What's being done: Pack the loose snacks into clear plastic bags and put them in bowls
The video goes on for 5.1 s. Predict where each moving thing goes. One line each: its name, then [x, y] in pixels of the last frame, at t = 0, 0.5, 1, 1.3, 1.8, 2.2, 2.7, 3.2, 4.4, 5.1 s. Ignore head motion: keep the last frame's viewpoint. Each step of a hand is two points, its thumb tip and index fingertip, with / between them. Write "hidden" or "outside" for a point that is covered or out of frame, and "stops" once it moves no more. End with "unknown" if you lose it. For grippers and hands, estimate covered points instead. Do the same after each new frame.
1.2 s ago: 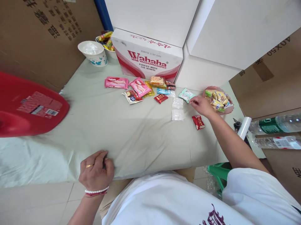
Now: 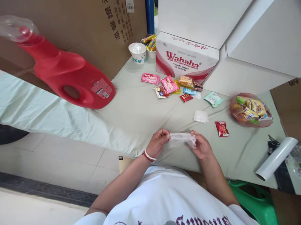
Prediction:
clear plastic bag: [182, 139] [174, 137] [168, 130] [167, 136] [169, 135] [165, 131] [168, 136] [168, 131] [170, 132] [171, 130]
left hand: [171, 135]/[168, 136] [176, 142]/[171, 135] [147, 122]/[143, 120] [152, 130]/[155, 140] [162, 134]/[161, 134] [164, 128]/[163, 134] [159, 129]/[159, 135] [180, 156]/[179, 150] [176, 146]/[175, 144] [176, 142]/[174, 146]
right hand: [191, 134]/[191, 136] [176, 141]/[174, 140] [195, 141]/[192, 140] [180, 146]/[173, 142] [178, 150]/[170, 143] [176, 154]/[168, 149] [178, 132]/[179, 135] [180, 134]/[181, 137] [184, 144]/[182, 135] [181, 146]/[181, 133]

